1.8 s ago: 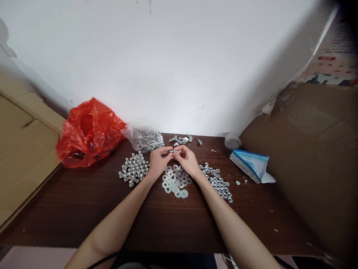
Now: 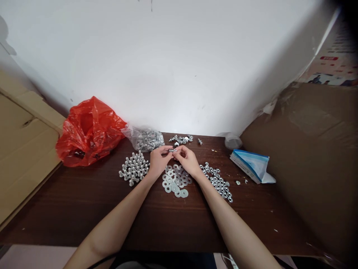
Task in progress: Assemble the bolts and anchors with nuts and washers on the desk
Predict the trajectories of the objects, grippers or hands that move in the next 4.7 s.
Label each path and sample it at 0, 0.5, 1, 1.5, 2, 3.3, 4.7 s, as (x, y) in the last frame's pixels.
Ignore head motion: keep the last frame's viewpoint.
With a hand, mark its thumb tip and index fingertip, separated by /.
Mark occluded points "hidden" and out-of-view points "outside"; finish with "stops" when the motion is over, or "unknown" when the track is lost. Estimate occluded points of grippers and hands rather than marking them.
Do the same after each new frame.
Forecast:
left hand: (172, 153)/(173, 148) (172, 153)/(173, 148) (172, 153)/(174, 148) (172, 153)/(173, 148) (172, 153)/(173, 149) (172, 153)/(173, 148) (86, 136)/(90, 127)

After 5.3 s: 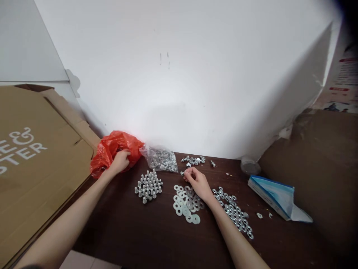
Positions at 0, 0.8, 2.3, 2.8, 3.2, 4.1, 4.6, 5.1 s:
long gold expansion anchor bolt: hidden hidden (176, 162) (182, 170) (181, 167) stops
left hand: (125, 161)/(131, 161) (123, 143)/(119, 147) (178, 166)/(178, 157) (181, 173)/(186, 167) (179, 169)/(181, 167) (180, 169)/(183, 168) stops
right hand: (185, 171)/(185, 175) (185, 170)/(185, 174) (187, 168)/(184, 167) (187, 168)/(184, 168) (191, 167)/(190, 163) (193, 167)/(192, 164) stops

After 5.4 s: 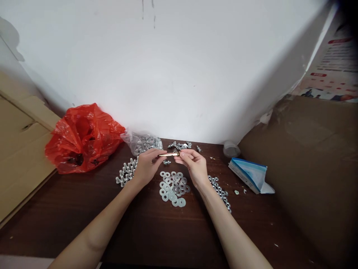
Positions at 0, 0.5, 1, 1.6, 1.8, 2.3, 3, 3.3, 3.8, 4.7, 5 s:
long gold expansion anchor bolt: (169, 154) (171, 154) (171, 153) (169, 151) (170, 150) (176, 154) (177, 158) (177, 157) (172, 158) (170, 152) (171, 153)
left hand: (165, 157)/(168, 153) (164, 153)/(166, 159) (165, 153)/(167, 151) (165, 153)/(162, 144) (164, 151)/(160, 143) (160, 163)/(167, 165) (159, 165)/(167, 168) (160, 163)/(167, 163) (166, 162)/(170, 153) (165, 154)/(165, 149) (166, 157)/(166, 153)

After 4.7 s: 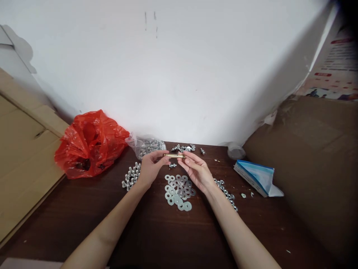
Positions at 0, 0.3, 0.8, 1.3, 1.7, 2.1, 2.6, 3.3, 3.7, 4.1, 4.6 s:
short silver bolt with nut and washer: (173, 166) (173, 166) (173, 166) (173, 166) (173, 166) (173, 166) (173, 166) (173, 167) (184, 153) (186, 153) (190, 162)
long gold expansion anchor bolt: (175, 155) (176, 157) (175, 157) (177, 159) (179, 158) (176, 157) (177, 157) (127, 139) (122, 143) stops
left hand: (170, 158)/(169, 153) (171, 161)/(171, 156) (171, 160)/(171, 156) (170, 157)/(170, 165) (174, 163)/(173, 158) (170, 160)/(171, 157) (170, 158)/(171, 159) (125, 136)/(132, 145) (119, 139)/(127, 147) (120, 138)/(128, 145) (125, 136)/(133, 144)
right hand: (186, 161)/(184, 152) (185, 160)/(186, 152) (185, 158)/(183, 157) (187, 157)/(185, 159) (189, 155)/(188, 156) (187, 157)/(185, 155) (187, 157)/(185, 154) (175, 169)/(170, 167) (185, 157)/(186, 154) (185, 158)/(186, 152) (195, 151)/(190, 151)

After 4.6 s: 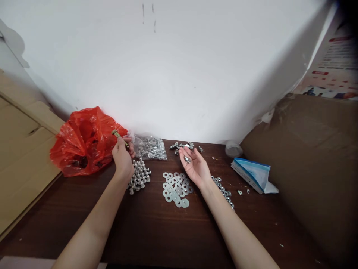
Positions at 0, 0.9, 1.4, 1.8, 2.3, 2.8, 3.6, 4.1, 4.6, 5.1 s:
short silver bolt with nut and washer: (187, 159) (191, 158) (199, 157) stops
long gold expansion anchor bolt: (120, 139) (127, 138) (129, 144) (130, 143) (132, 144) (133, 144) (135, 144) stops
left hand: (122, 133)/(131, 141) (132, 136)/(136, 138) (132, 137)/(135, 139) (133, 137)/(137, 139) (136, 138)/(140, 140) (138, 138)/(142, 140) stops
right hand: (193, 148)/(188, 148) (202, 148)/(193, 145) (213, 151)/(198, 145) stops

